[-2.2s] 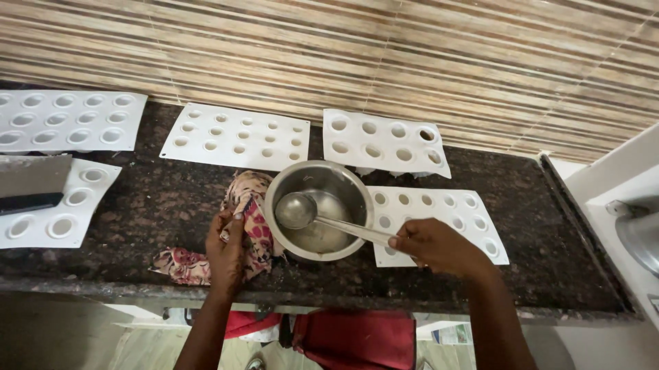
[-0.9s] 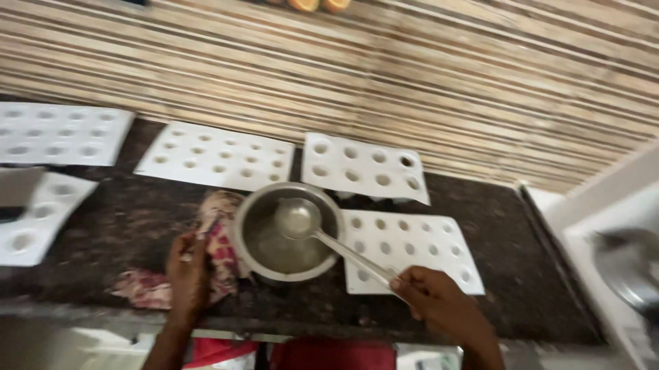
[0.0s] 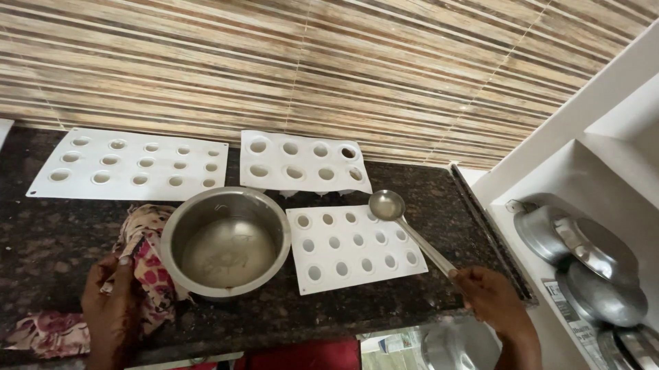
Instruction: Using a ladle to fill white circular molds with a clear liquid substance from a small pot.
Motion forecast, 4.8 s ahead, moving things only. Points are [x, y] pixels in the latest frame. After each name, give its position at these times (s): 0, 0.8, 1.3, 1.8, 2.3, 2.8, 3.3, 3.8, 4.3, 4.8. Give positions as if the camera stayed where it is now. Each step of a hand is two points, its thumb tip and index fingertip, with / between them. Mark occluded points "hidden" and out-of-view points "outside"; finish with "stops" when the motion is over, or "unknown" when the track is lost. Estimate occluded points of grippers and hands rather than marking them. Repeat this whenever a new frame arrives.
steel ladle: [415, 235] [415, 237] [415, 237] [415, 236] [436, 233] [434, 238] [430, 242] [292, 252] [257, 255] [305, 245]
right hand: [455, 274]/[455, 289] [449, 270]/[459, 291] [450, 270]/[460, 288] [450, 269]/[459, 287] [465, 266]/[472, 285] [459, 270]/[472, 277] [463, 280]/[464, 292] [344, 276]/[357, 278] [305, 265]/[321, 264] [364, 259]/[368, 273]

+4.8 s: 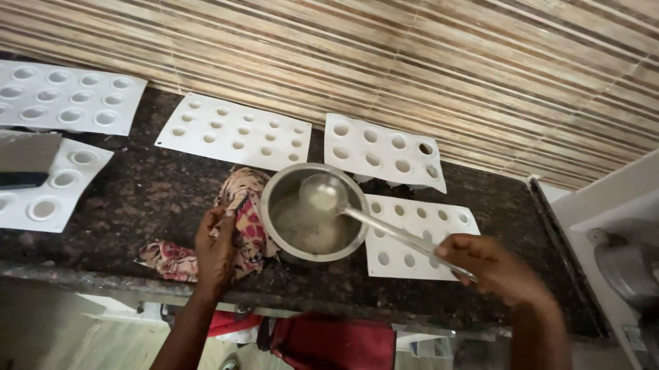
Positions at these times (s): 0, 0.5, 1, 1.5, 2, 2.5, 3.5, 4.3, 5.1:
steel ladle: [381, 226] [459, 244] [445, 256] [443, 254] [445, 253] [447, 254] [357, 220] [352, 231] [461, 256]
right hand: [442, 250]/[441, 264] [515, 279]/[518, 291] [497, 292]/[501, 307] [496, 293]/[505, 306] [494, 291]/[499, 301] [495, 291]/[505, 299] [403, 244]/[412, 243] [410, 249]/[414, 266] [522, 304]/[526, 317]

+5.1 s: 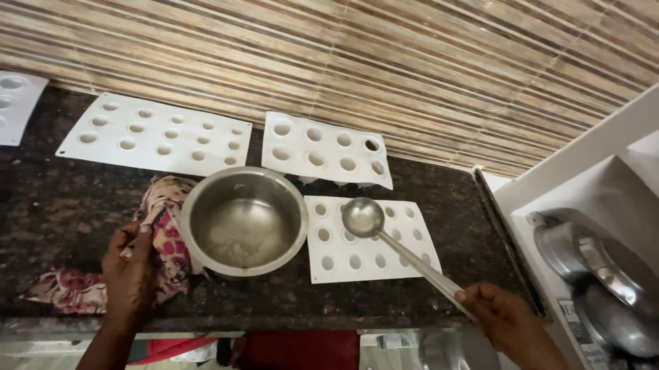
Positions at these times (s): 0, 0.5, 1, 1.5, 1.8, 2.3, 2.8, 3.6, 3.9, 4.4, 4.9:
steel ladle: [406, 253] [406, 262] [409, 255] [413, 253] [412, 256] [415, 254] [412, 256] [328, 234] [291, 230] [265, 248] [301, 252]
pink floral cloth: [164, 244] [163, 242] [166, 239] [152, 247] [152, 247] [158, 255] [159, 251] [150, 240] [158, 245] [161, 242] [163, 237]
left hand: [145, 231]/[147, 229] [143, 230]/[147, 230] [141, 228]/[139, 223] [21, 202]/outside unknown
right hand: [462, 297]/[467, 309] [454, 301]/[462, 316] [450, 292]/[453, 295] [463, 291]/[467, 297] [460, 289]/[467, 303] [460, 288]/[465, 292] [460, 296]/[463, 294] [374, 271]/[386, 269] [337, 258]/[349, 251] [321, 261]/[334, 277] [363, 291]/[360, 305]

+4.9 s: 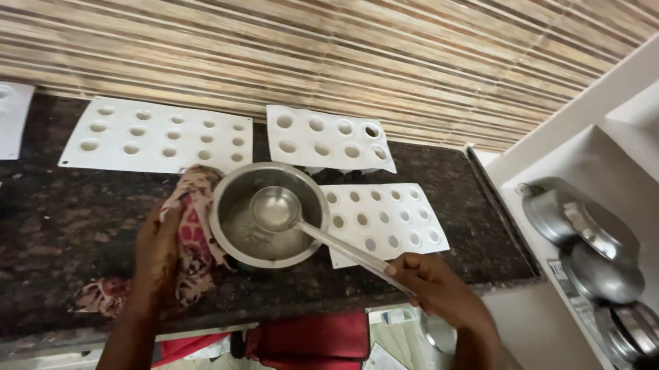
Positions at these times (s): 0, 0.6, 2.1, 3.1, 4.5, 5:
steel ladle: [329, 239] [434, 228] [441, 240] [416, 221] [347, 221] [455, 227]
left hand: [180, 210]/[180, 199] [174, 226]/[179, 222] [172, 227]/[178, 225] [176, 229]/[168, 222] [170, 233]/[173, 239] [168, 228]/[175, 229]
right hand: [393, 269]/[391, 282] [490, 267]/[487, 280] [486, 275]/[494, 287] [474, 268]/[478, 279] [413, 242]/[416, 252] [508, 259]/[510, 277]

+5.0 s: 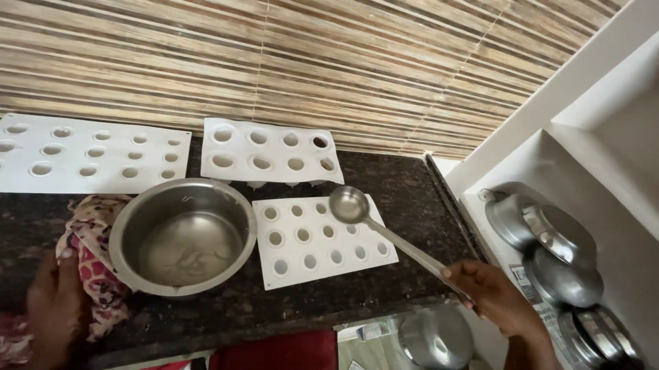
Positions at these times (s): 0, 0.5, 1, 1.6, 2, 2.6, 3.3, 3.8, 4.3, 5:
steel ladle: [394, 238] [401, 250] [405, 252] [407, 255] [406, 250] [402, 250] [298, 238] [233, 244] [235, 247] [244, 232]
pink floral cloth: [93, 267] [77, 276] [77, 276] [93, 277] [92, 275] [96, 276] [97, 279] [93, 279] [84, 287] outside
left hand: [66, 254]/[82, 254] [30, 261]/[21, 252] [31, 239]/[13, 220] [84, 253]/[62, 242] [79, 263]/[69, 252] [81, 264]/[69, 259] [85, 270]/[72, 258] [83, 274]/[67, 260] [38, 265]/[18, 246] outside
right hand: [445, 270]/[449, 289] [455, 281]/[457, 300] [451, 285]/[456, 304] [450, 290]/[454, 301] [444, 286]/[449, 289] [440, 293]/[451, 290] [350, 270]/[357, 265] [279, 254]/[294, 251] [281, 258]/[298, 252] [287, 256]/[305, 248]

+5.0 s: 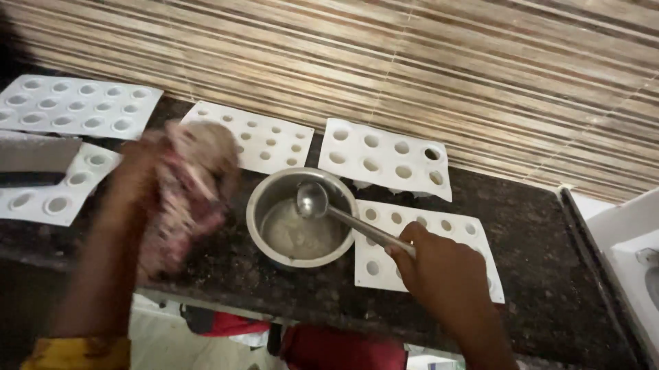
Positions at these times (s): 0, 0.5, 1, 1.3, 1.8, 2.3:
steel ladle: [352, 221] [354, 228] [373, 258] [367, 269] [366, 266] [372, 267]
pink floral cloth: [188, 195] [238, 230] [256, 234] [265, 234] [254, 238] [254, 240]
small steel pot: [303, 218] [306, 218] [321, 233] stops
left hand: [161, 138]/[172, 144] [273, 196]/[263, 176] [291, 203]/[289, 176] [300, 204]/[301, 178] [288, 202]/[289, 176] [288, 202]/[290, 178]
right hand: [388, 253]/[406, 250] [392, 262]/[409, 259] [413, 297]/[429, 293] [419, 303]/[429, 311] [419, 308]/[428, 324] [426, 311]/[430, 324]

